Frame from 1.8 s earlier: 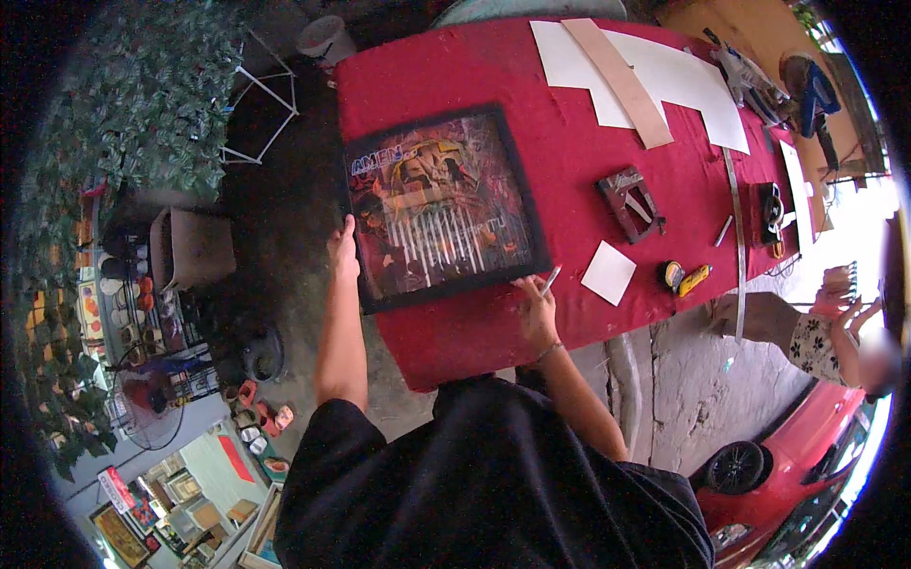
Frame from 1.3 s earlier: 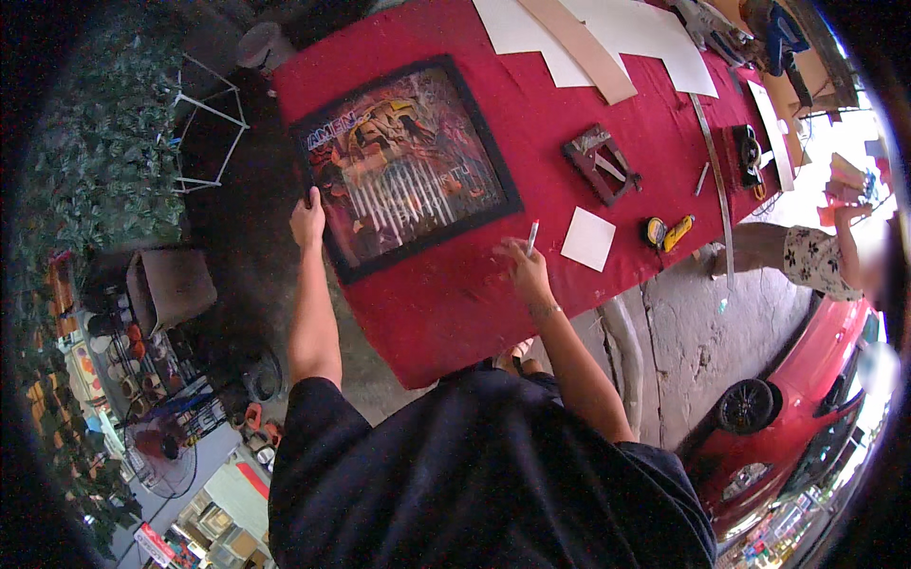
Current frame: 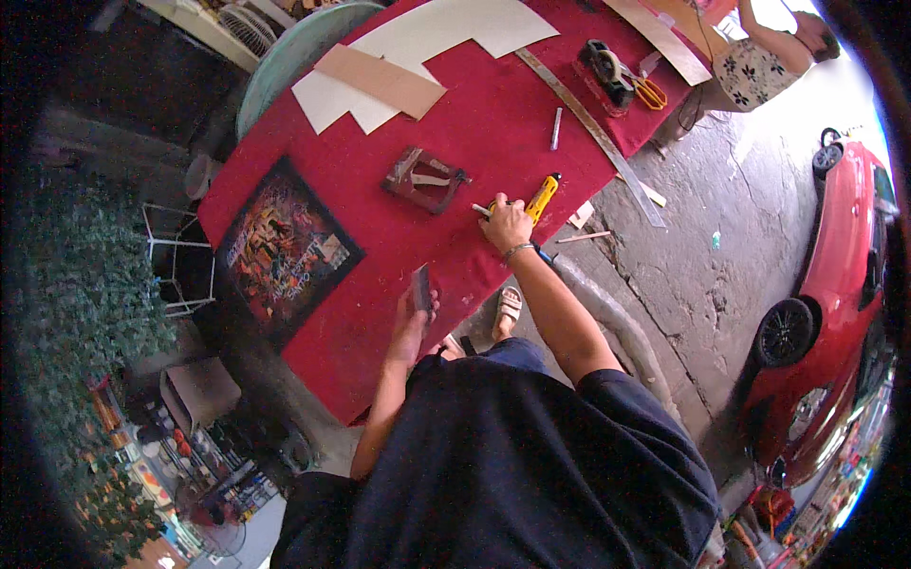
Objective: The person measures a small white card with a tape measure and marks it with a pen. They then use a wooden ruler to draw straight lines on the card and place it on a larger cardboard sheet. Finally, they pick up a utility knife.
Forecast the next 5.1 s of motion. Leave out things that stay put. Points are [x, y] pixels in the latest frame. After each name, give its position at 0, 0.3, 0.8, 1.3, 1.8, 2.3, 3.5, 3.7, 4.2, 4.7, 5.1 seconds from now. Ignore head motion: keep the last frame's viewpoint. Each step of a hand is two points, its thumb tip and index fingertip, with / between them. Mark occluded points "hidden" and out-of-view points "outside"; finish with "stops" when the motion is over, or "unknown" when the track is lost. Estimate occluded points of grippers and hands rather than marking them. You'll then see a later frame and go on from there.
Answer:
small white card with black back: [421, 292] [381, 295] [527, 421] [557, 548] outside outside [463, 511] [448, 483] [447, 444] [409, 399] [409, 478]
yellow and black tape measure: [497, 211] [484, 274] [529, 457] [480, 543] outside outside [464, 447] [436, 426] [426, 400] [436, 343] [457, 465]
white pen with red end: [481, 211] [502, 254] [562, 485] outside outside outside [578, 354] [525, 239] [516, 171] stops
left hand: [425, 310]/[420, 285] [346, 301]/[407, 273] [482, 399]/[525, 366] [528, 509]/[567, 502] [573, 566]/[568, 564] [587, 568]/outside [438, 430]/[483, 425] [408, 425]/[448, 410] [392, 406]/[435, 382] [415, 315]/[454, 335] [469, 412]/[465, 432]
right hand: [480, 222]/[502, 200] [494, 260]/[477, 265] [541, 439]/[535, 435] [488, 539]/[484, 533] outside outside [566, 321]/[567, 317] [517, 230]/[519, 222] [530, 145]/[549, 145] [537, 318]/[529, 313] [438, 492]/[477, 481]

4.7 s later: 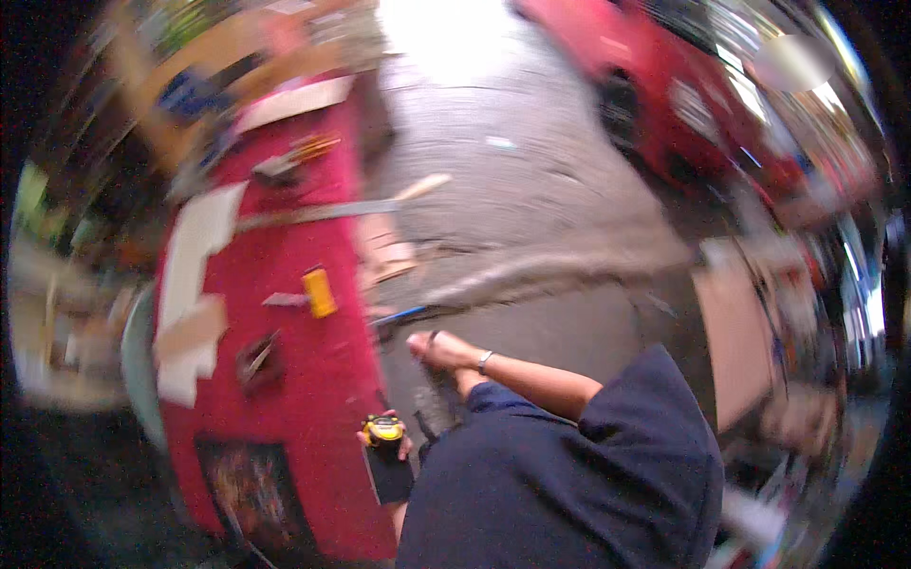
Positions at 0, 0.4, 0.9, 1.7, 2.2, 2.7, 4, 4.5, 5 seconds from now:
small white card with black back: [389, 474] [420, 490] [618, 515] [701, 408] [678, 309] [680, 298] [719, 361] stops
yellow and black tape measure: [383, 430] [470, 467] [651, 507] [739, 458] [732, 383] [734, 365] [741, 354] stops
white pen with black end: hidden hidden hidden [761, 452] [756, 404] [747, 358] [744, 366] stops
small brown square board: [671, 287] [671, 287] [671, 287] [671, 287] [671, 287] hidden [716, 365] hidden hidden
left hand: [355, 430]/[391, 413] [444, 438]/[470, 450] [649, 489]/[638, 503] [697, 396]/[692, 394] [682, 296]/[678, 285] [677, 318]/[681, 275] [712, 386]/[718, 352] [715, 383]/[719, 348] [710, 388]/[702, 371]
right hand: [411, 343]/[410, 346] [490, 501]/[502, 465] [640, 516]/[663, 494] [743, 455]/[738, 454] [730, 388]/[733, 373] [731, 373]/[736, 352] [725, 381]/[727, 361] stops

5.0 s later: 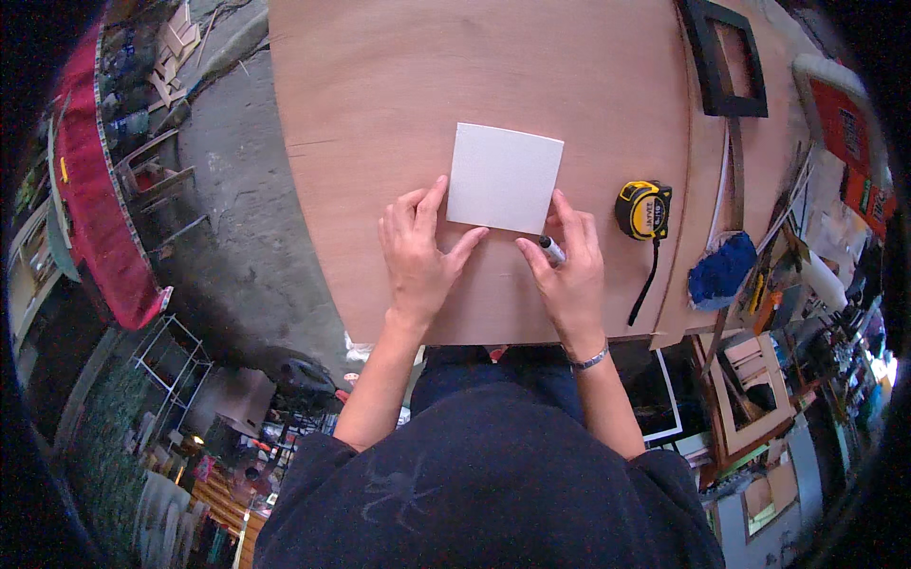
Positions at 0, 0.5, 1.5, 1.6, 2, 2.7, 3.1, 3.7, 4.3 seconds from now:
yellow and black tape measure: [643, 209] [643, 209] [643, 209] [643, 209] [643, 209] [643, 209] [639, 206] [400, 360] [221, 259]
white pen with black end: [552, 250] [551, 247] [551, 244] [551, 244] [552, 244] [545, 245] [645, 208] [527, 347] [664, 197]
left hand: [483, 234]/[442, 178] [484, 231]/[450, 184] [481, 231]/[450, 185] [479, 230]/[450, 185] [479, 230]/[450, 185] [482, 234]/[447, 189] [455, 249]/[426, 224] [455, 388]/[359, 316] [264, 216]/[194, 231]
right hand: [528, 243]/[557, 191] [535, 236]/[559, 189] [536, 234]/[557, 188] [534, 234]/[558, 189] [537, 237]/[559, 186] [533, 234]/[559, 189] [624, 212]/[660, 181] [455, 358]/[449, 308] [612, 177]/[613, 169]

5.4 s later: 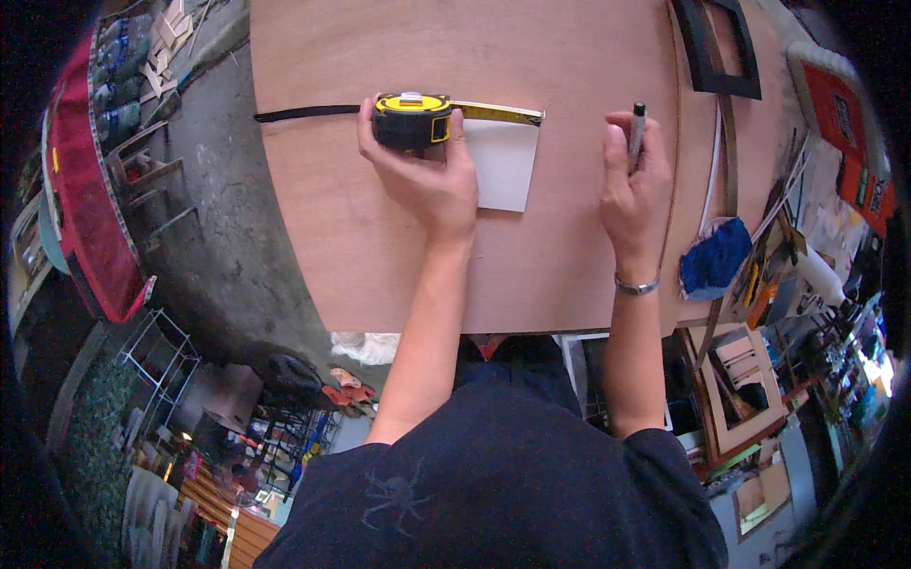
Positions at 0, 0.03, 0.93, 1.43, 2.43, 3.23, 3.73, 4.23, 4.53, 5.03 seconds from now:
yellow and black tape measure: [413, 121] [414, 121] [413, 120] [417, 120] [420, 122] [423, 121] [423, 120] [423, 119] [428, 177] [423, 187]
white pen with black end: [636, 135] [641, 132] [678, 113] [619, 191] [594, 167] [595, 165] [596, 165] [636, 201] [622, 245] [585, 238]
left hand: [460, 115]/[370, 102] [462, 115]/[371, 101] [463, 115]/[370, 101] [463, 115]/[370, 103] [467, 120]/[371, 103] [467, 120]/[374, 102] [468, 122]/[375, 102] [473, 121]/[385, 96] [469, 173]/[392, 151] [465, 179]/[389, 162]
right hand: [607, 133]/[609, 123] [612, 135]/[611, 125] [653, 125]/[638, 122] [588, 162]/[607, 153] [557, 135]/[554, 140] [559, 132]/[554, 136] [565, 132]/[558, 135] [616, 173]/[610, 172] [598, 216]/[593, 216] [560, 209]/[558, 210]

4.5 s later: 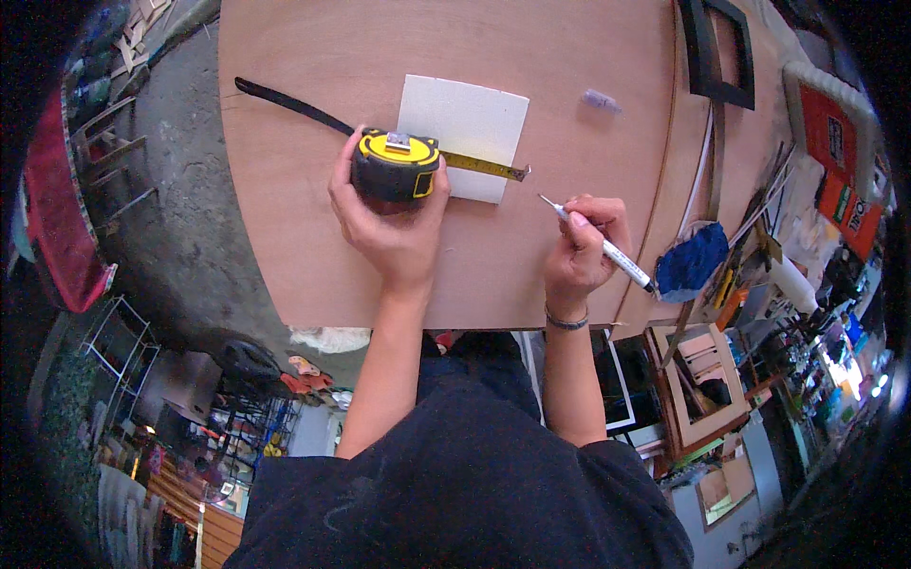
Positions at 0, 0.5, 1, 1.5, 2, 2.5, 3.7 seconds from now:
small white card with black back: [460, 137] [460, 137] [460, 137] [460, 137] [460, 137] [460, 137] [447, 167]
yellow and black tape measure: [396, 164] [390, 174] [391, 176] [391, 174] [394, 174] [397, 172] [368, 224]
white pen with black end: [602, 246] [564, 236] [556, 228] stops
left hand: [441, 160]/[357, 132] [436, 167]/[353, 145] [440, 170]/[349, 147] [440, 171]/[352, 145] [439, 171]/[351, 145] [442, 171]/[354, 143] [419, 222]/[347, 194]
right hand: [578, 214]/[573, 213] [537, 204]/[536, 205] [526, 194]/[523, 198] [525, 190]/[522, 195] [527, 190]/[523, 194] [531, 190]/[525, 194] [535, 193]/[535, 167]

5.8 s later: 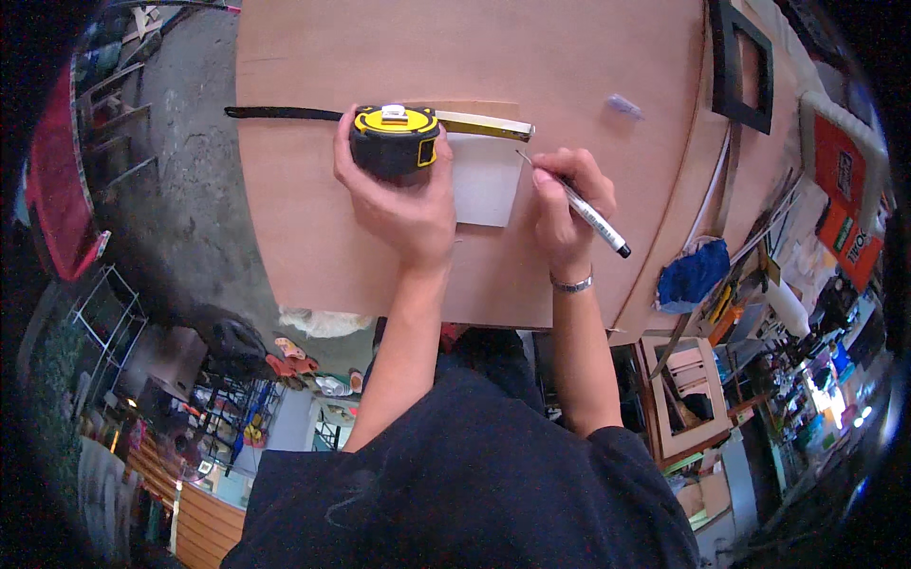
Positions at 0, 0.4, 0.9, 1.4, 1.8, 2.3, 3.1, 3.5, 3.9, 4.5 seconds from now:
yellow and black tape measure: [394, 138] [396, 139] [397, 139] [398, 139] [399, 140] [399, 165] [395, 196] stops
white pen with black end: [578, 203] [574, 194] [574, 190] [572, 190] [574, 191] [617, 237] [561, 251] [555, 246] stops
left hand: [447, 135]/[352, 115] [448, 135]/[347, 117] [449, 135]/[349, 115] [449, 136]/[349, 115] [452, 136]/[349, 115] [449, 160]/[351, 140] [443, 187]/[351, 170] [445, 188]/[351, 172] unknown
right hand: [543, 174]/[543, 172] [535, 156]/[531, 158] [536, 153]/[532, 157] [535, 154]/[531, 158] [536, 154]/[532, 158] [592, 207]/[583, 202] [530, 217]/[528, 216] [523, 211]/[523, 211] stops

